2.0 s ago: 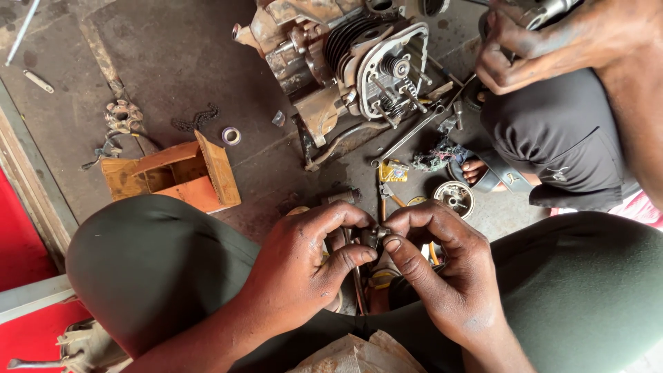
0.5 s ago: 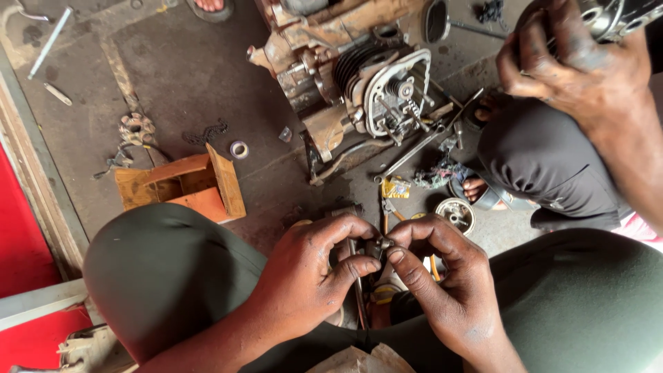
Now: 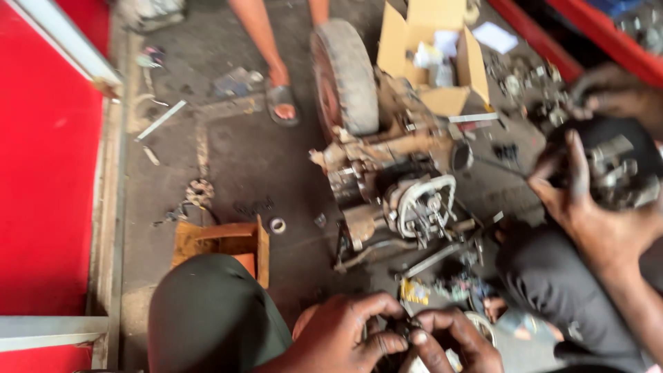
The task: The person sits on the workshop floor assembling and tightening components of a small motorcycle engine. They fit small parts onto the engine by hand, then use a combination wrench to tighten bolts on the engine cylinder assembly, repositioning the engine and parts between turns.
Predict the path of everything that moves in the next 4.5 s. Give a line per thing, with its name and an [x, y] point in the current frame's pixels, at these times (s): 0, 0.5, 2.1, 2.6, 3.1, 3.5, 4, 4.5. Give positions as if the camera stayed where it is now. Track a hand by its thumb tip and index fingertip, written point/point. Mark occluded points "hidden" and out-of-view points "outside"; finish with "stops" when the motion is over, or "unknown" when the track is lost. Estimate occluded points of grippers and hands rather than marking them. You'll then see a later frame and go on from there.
small metal rocker arm with adjuster screw: [402, 326] [386, 310] [364, 217] [334, 198] [382, 258] [425, 313] [421, 286] [423, 289]
silver offset ring wrench: hidden hidden hidden hidden [455, 341] [474, 328] [461, 306] [493, 317]
L-shaped hex key: hidden hidden hidden hidden [419, 340] [429, 312] [442, 272] [394, 301]
left hand: [401, 347]/[396, 318] [390, 328]/[387, 307] [361, 206]/[365, 209] [351, 189]/[355, 183] [380, 196]/[379, 198] [436, 327]/[433, 312] [437, 290]/[427, 291] [397, 306]/[392, 300]
right hand: [418, 337]/[420, 328] [453, 349]/[450, 303] unknown

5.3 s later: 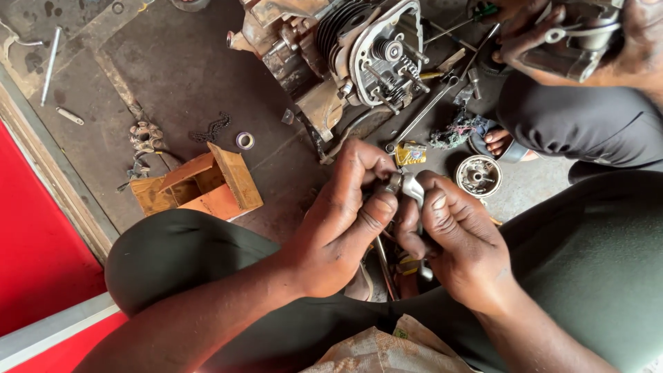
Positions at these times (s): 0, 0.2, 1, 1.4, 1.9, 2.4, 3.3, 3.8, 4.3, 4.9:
small metal rocker arm with adjuster screw: [393, 183] [382, 189] [389, 176] [363, 219] [351, 212] [334, 202] [329, 183] [359, 179] [362, 179] [366, 179]
silver offset ring wrench: [420, 226] [411, 221] [399, 211] [426, 209] [410, 203] [418, 190] [404, 226] [451, 176] [462, 177] [465, 173]
left hand: [391, 196]/[389, 178] [388, 195]/[382, 192] [378, 163]/[387, 191] [366, 181]/[376, 229] [349, 173]/[363, 168] [311, 175]/[329, 201] [279, 188]/[290, 166] [351, 190]/[346, 180] [352, 190]/[347, 176] [355, 190]/[348, 173]
right hand: [434, 193]/[411, 222] [419, 198]/[402, 226] [411, 185]/[419, 209] [413, 207]/[427, 208] [407, 209]/[421, 186] [382, 179]/[421, 191] [391, 210]/[388, 172] [386, 195]/[381, 168] [390, 182]/[390, 170] [392, 190]/[395, 177]

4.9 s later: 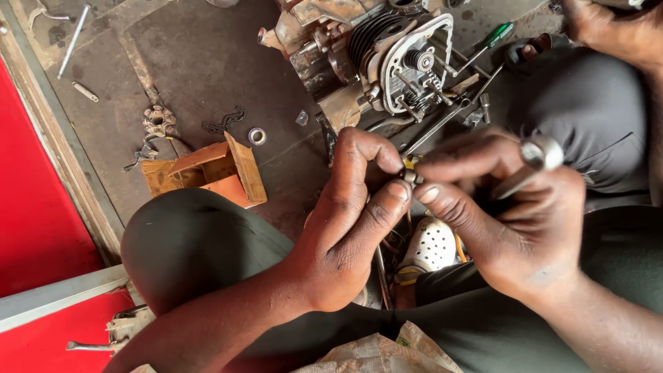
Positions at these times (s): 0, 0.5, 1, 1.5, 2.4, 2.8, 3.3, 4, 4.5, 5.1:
silver offset ring wrench: [510, 184] [542, 185] [509, 184] [537, 186] [526, 196] [526, 195] [493, 175] [501, 182] [511, 182] [514, 192]
right hand: [431, 192]/[437, 180] [431, 197]/[433, 160] [425, 197]/[433, 164] [432, 199]/[439, 163] [428, 197]/[443, 171] [428, 192]/[440, 177] [434, 188]/[431, 175] [425, 201]/[427, 186] [429, 198]/[439, 179] [428, 196]/[428, 185]

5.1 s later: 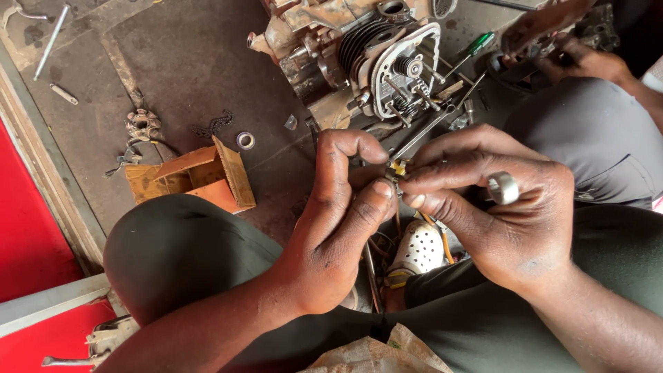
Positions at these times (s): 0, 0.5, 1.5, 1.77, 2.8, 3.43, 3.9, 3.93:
silver offset ring wrench: [497, 193] [489, 179] [491, 185] [495, 186] [490, 203] [494, 181] [499, 207] [500, 207]
left hand: [383, 190]/[379, 163] [387, 193]/[382, 172] [388, 197]/[385, 173] [386, 193]/[382, 172] [387, 195]/[380, 181] [391, 196]/[381, 181] [394, 197]/[391, 163] [394, 196]/[391, 167]
right hand: [416, 198]/[415, 187] [416, 199]/[420, 174] [411, 202]/[418, 183] [416, 200]/[425, 172] [414, 201]/[427, 175] stops

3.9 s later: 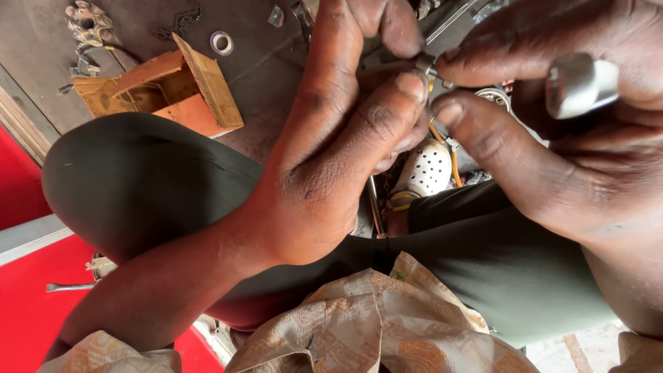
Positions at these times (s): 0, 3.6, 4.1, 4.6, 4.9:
small metal rocker arm with adjuster screw: [425, 68] hidden hidden hidden [375, 120]
silver offset ring wrench: [582, 91] hidden hidden hidden [444, 96]
left hand: [411, 90]/[407, 46] [370, 133]/[370, 126] [370, 90]/[365, 89] [381, 83]/[382, 60] [372, 129]/[355, 111]

